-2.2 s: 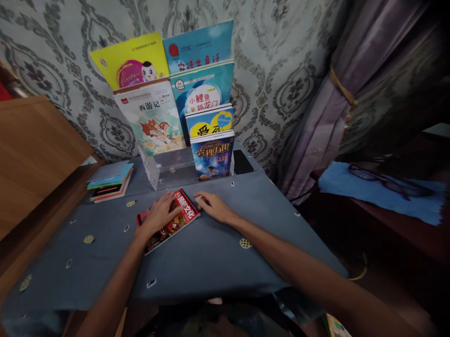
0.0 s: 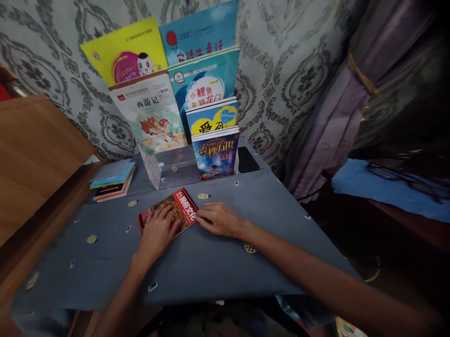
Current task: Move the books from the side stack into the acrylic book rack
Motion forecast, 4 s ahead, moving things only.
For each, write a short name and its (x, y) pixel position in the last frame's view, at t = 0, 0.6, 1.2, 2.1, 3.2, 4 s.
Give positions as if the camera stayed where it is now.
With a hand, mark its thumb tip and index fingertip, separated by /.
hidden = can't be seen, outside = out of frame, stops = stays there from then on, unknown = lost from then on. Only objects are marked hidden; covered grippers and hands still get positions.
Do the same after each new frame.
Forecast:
left hand: (178, 220)/(178, 211) (164, 231)/(160, 225) (188, 248)/(182, 233) (187, 243)/(186, 230) (178, 233)/(183, 230) (182, 242)/(186, 235)
right hand: (197, 218)/(197, 223) (192, 219)/(194, 217) (192, 202)/(188, 196) (191, 201)/(185, 196) (185, 217)/(182, 205) (186, 239)/(183, 207)

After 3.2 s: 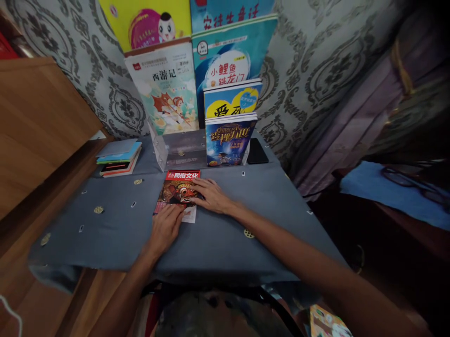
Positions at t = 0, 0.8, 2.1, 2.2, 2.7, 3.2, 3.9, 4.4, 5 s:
red folk culture book: (178, 195) (178, 194) (180, 196) (180, 196) (178, 195) (174, 192) (196, 184) (193, 204) (194, 205)
left hand: (183, 212)/(186, 210) (185, 221)/(189, 215) (190, 184)/(197, 176) (187, 183)/(193, 176) (166, 185)/(169, 176) unknown
right hand: (189, 198)/(186, 188) (189, 219)/(187, 190) (187, 226)/(187, 190) (187, 226)/(187, 190) (188, 227)/(187, 190) (187, 226)/(185, 190) (203, 175)/(193, 181) (208, 174)/(204, 174) (206, 188)/(199, 187)

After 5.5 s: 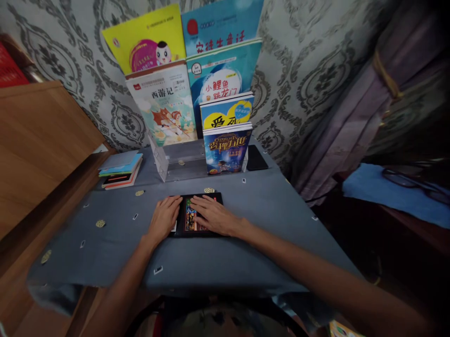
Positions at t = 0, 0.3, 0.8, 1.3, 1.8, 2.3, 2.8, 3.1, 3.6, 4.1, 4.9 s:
red folk culture book: (193, 215) (196, 215) (196, 215) (197, 216) (196, 215) (191, 204) (195, 207) (195, 207) (193, 196) (181, 182) (182, 182)
left hand: (178, 206)/(184, 199) (177, 206)/(183, 199) (180, 208)/(184, 200) (190, 223)/(192, 209) (200, 238)/(199, 219) (188, 215)/(188, 220) (184, 215)/(186, 221) (171, 215)/(175, 226) (160, 195)/(165, 208) (160, 184)/(165, 178) (173, 188)/(168, 176)
right hand: (194, 218)/(187, 207) (209, 212)/(202, 201) (211, 211)/(205, 202) (210, 214)/(204, 203) (210, 214)/(204, 204) (218, 197)/(209, 201) (210, 207)/(208, 201) (210, 206)/(209, 197) (207, 207)/(203, 204) (197, 187)/(195, 186) (198, 190)/(197, 192)

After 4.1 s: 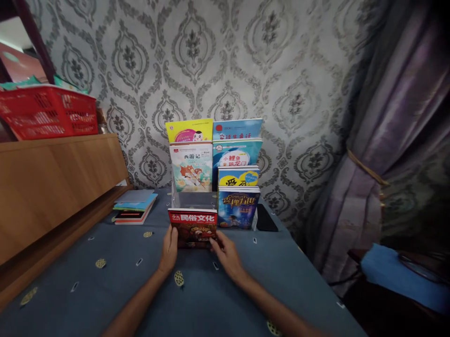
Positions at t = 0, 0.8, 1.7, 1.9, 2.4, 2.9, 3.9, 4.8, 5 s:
red folk culture book: (193, 229) (194, 229) (193, 246) (191, 237) (189, 239) (187, 230) (184, 186) (190, 188) (190, 188)
left hand: (175, 228)/(178, 223) (185, 235)/(181, 221) (179, 235)/(183, 227) (177, 229)/(182, 222) (180, 231)/(181, 224) (172, 221)/(175, 213) (175, 190)/(176, 185) unknown
right hand: (210, 239)/(206, 237) (210, 243)/(207, 244) (204, 240)/(201, 226) (202, 234)/(199, 221) (201, 239)/(198, 228) (201, 234)/(194, 224) (202, 187)/(198, 187) (205, 180)/(200, 177) (205, 180)/(201, 176)

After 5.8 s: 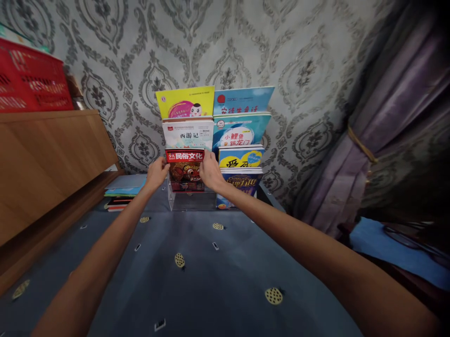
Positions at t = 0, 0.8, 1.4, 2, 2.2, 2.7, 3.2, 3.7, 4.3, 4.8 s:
left hand: (168, 165)/(168, 166) (167, 166)/(169, 166) (169, 165)/(170, 164) (167, 157)/(169, 165) (167, 157)/(168, 165) (167, 158)/(169, 165) (168, 156)/(168, 161) (170, 140)/(170, 139) stops
right hand: (204, 164)/(200, 151) (200, 176)/(198, 165) (201, 179)/(200, 167) (201, 179)/(198, 167) (201, 180)/(199, 168) (200, 183)/(201, 168) stops

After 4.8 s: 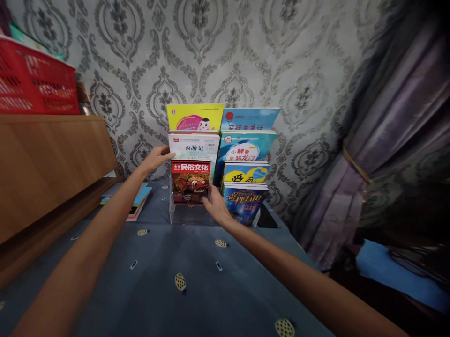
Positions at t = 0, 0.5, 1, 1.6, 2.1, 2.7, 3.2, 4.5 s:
thin grey notebook: (117, 190) (117, 190) (117, 190) (128, 190) (129, 190) (127, 194) hidden (122, 234)
left hand: (178, 153)/(178, 151) (162, 190)/(163, 191) (156, 226)/(159, 225) (137, 196)/(135, 193) (137, 196)/(135, 198) (135, 200)/(133, 202) unknown
right hand: (203, 198)/(203, 181) (204, 214)/(204, 195) (204, 247)/(197, 235) (202, 248)/(195, 240) (203, 247)/(195, 242) stops

